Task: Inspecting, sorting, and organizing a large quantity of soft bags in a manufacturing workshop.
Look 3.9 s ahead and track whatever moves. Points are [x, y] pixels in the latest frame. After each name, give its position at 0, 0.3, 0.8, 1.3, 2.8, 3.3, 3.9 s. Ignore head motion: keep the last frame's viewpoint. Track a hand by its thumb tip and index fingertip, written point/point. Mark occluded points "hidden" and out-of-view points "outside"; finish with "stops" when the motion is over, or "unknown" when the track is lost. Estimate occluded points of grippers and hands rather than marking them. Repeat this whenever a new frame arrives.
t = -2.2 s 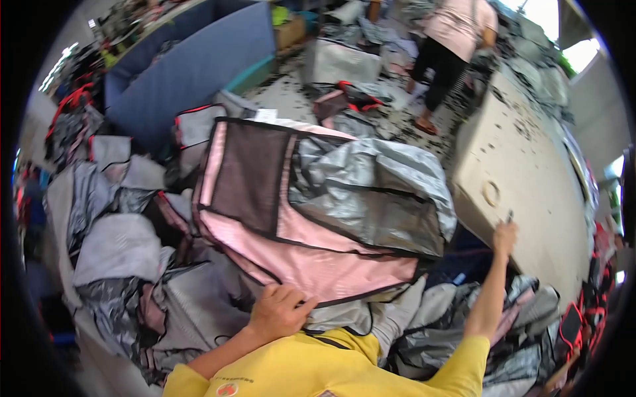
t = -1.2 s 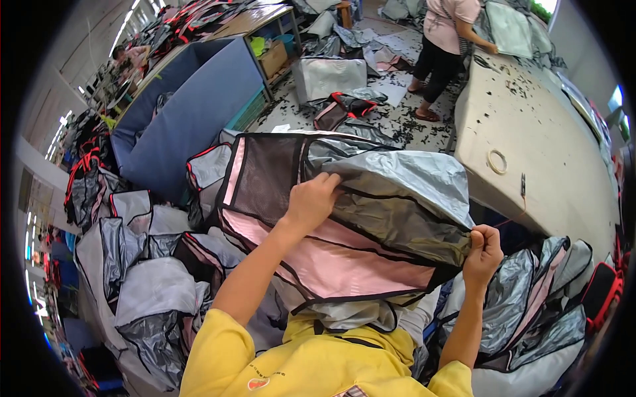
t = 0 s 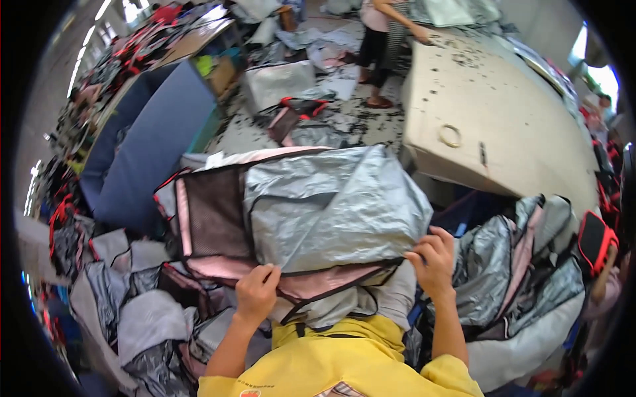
pink and silver soft bag with mesh panel: [303, 223] [308, 230] [317, 241] [328, 242] [294, 221] [319, 179] [309, 199]
left hand: [274, 280]/[279, 270] [279, 289]/[286, 280] [275, 268]/[258, 248] [272, 238]/[267, 247] [217, 266]/[219, 255] [351, 214]/[340, 201] [331, 241]/[315, 221]
right hand: [407, 255]/[417, 251] [341, 231]/[348, 212] [350, 278]/[364, 275] [354, 281]/[367, 276] [408, 186]/[414, 174] [412, 177]/[407, 179] [404, 188]/[400, 191]

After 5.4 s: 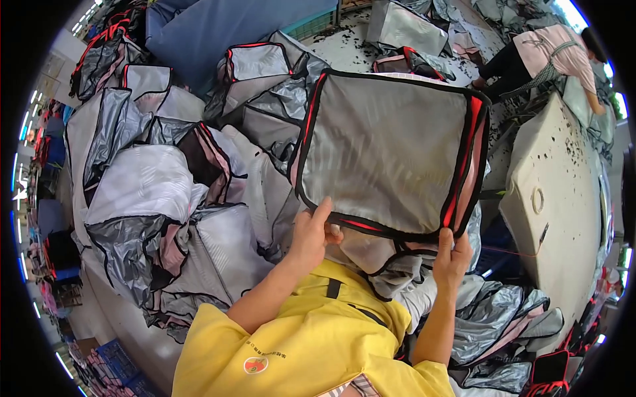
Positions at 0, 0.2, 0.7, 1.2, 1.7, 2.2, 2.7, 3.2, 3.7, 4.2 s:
pink and silver soft bag with mesh panel: [390, 169] [390, 164] [403, 161] [400, 157] [415, 159] [413, 158] [411, 160] [412, 162] [412, 166] [437, 178]
thread snips on an orange cord: [544, 233] [544, 233] [546, 233] [547, 237] [387, 252] [418, 239] [398, 236] [450, 220] [482, 227] [478, 241]
left hand: [330, 200]/[338, 222] [337, 213]/[352, 226] [345, 209]/[369, 217] [348, 204]/[372, 211] [364, 209]/[385, 220] [366, 211]/[392, 219] [367, 215]/[388, 221] [368, 215]/[390, 212] [337, 218]/[356, 217] [428, 226]/[434, 222]
right hand: [448, 226]/[449, 220] [520, 199]/[517, 196] [543, 228]/[547, 230] [547, 236]/[547, 231] [398, 233]/[387, 221] [408, 247]/[427, 227] [402, 234]/[415, 222] [442, 218]/[454, 209] [459, 213]/[454, 221] [439, 220]/[437, 215]

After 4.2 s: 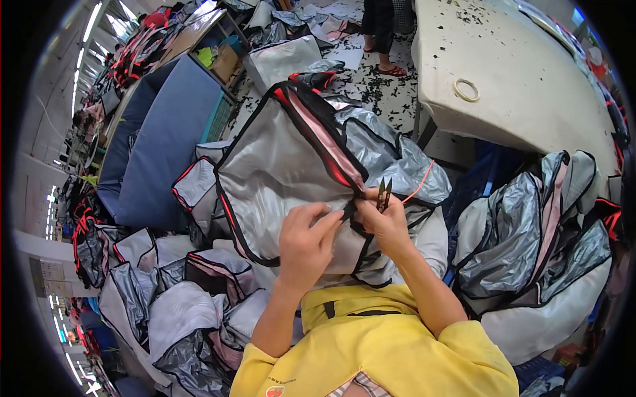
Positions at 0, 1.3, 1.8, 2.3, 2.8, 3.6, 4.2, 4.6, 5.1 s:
pink and silver soft bag with mesh panel: [318, 179] [325, 174] [326, 177] [351, 178] [347, 178] [388, 180] [548, 28] hidden hidden
thread snips on an orange cord: [384, 196] [360, 223] [358, 217] [496, 110] [502, 106] stops
left hand: [335, 221]/[336, 214] [331, 209]/[332, 205] [332, 210]/[333, 206] [346, 224]/[321, 206] [239, 203]/[238, 207] outside unknown
right hand: [359, 202]/[357, 199] [360, 234]/[370, 221] [358, 229]/[368, 221] [488, 111]/[491, 113] [410, 168]/[426, 160] [377, 210]/[374, 181] [500, 74]/[494, 72] [589, 80]/[575, 73] [547, 208]/[545, 201]

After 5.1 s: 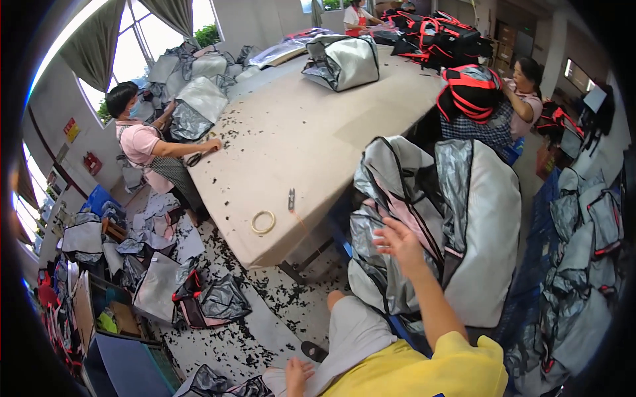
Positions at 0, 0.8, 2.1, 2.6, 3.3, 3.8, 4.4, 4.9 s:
white and silver soft bag with black trim: [477, 228] [488, 223] [214, 342] [286, 383] [262, 380] [265, 377] [287, 371] [283, 365]
left hand: [295, 357]/[299, 357] [297, 352]/[300, 352] outside outside outside outside outside outside
right hand: [387, 229]/[383, 220] [489, 226]/[497, 224] [283, 314]/[271, 310] [340, 310]/[337, 313] [310, 383]/[290, 369] [322, 387]/[300, 384] outside outside

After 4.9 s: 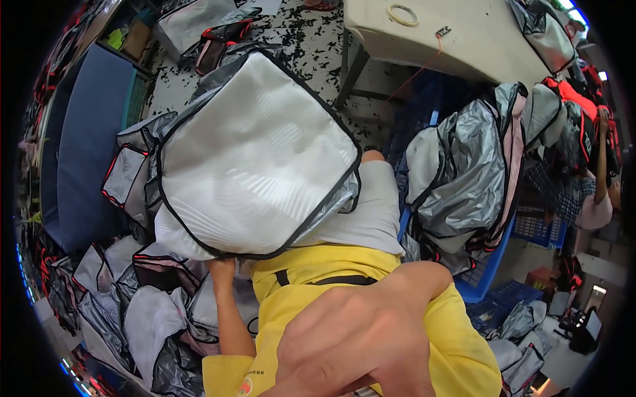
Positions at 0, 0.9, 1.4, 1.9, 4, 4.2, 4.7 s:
white and silver soft bag with black trim: [256, 159] [235, 179] [224, 174] [235, 160] [252, 162] [252, 161] [245, 163]
left hand: [231, 247]/[215, 235] [227, 269]/[219, 256] [173, 148]/[169, 143] [177, 133]/[179, 143] [287, 155]/[294, 146] [292, 155]/[288, 147] [296, 177]/[293, 180]
right hand: outside [293, 88]/[304, 101] [294, 102]/[307, 114] [301, 93]/[314, 109] [301, 124]/[302, 143] [308, 133]/[303, 146] [313, 151]/[307, 147]

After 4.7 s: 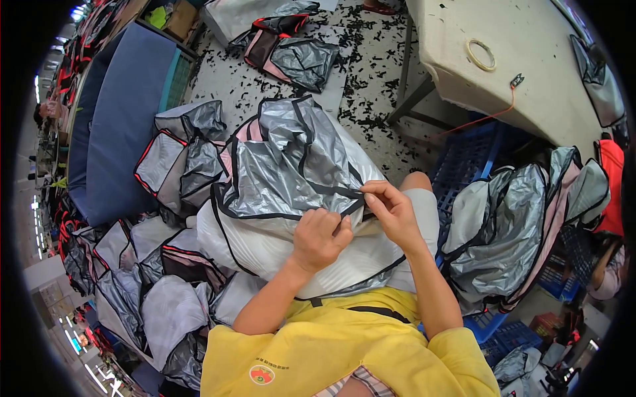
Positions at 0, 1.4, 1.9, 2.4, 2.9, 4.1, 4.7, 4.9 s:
thread snips on an orange cord: [517, 80] [476, 150] [371, 222] [369, 225] [367, 220] [361, 169] [349, 210] [342, 205]
white and silver soft bag with black trim: [296, 198] [286, 208] [280, 210] [279, 211] [279, 208] [293, 205] [287, 204] [283, 203]
left hand: [347, 224]/[345, 229] [348, 224]/[345, 228] [348, 226]/[344, 231] [349, 229]/[343, 236] [347, 229]/[341, 236] [326, 193]/[331, 192] [327, 196]/[330, 198] [329, 204]/[330, 200]
right hand: [369, 198]/[363, 191] [478, 152]/[462, 141] [369, 232]/[374, 216] [369, 233]/[374, 219] [366, 232]/[369, 219] [338, 170]/[344, 179] [341, 211]/[342, 193] [336, 207]/[342, 196]

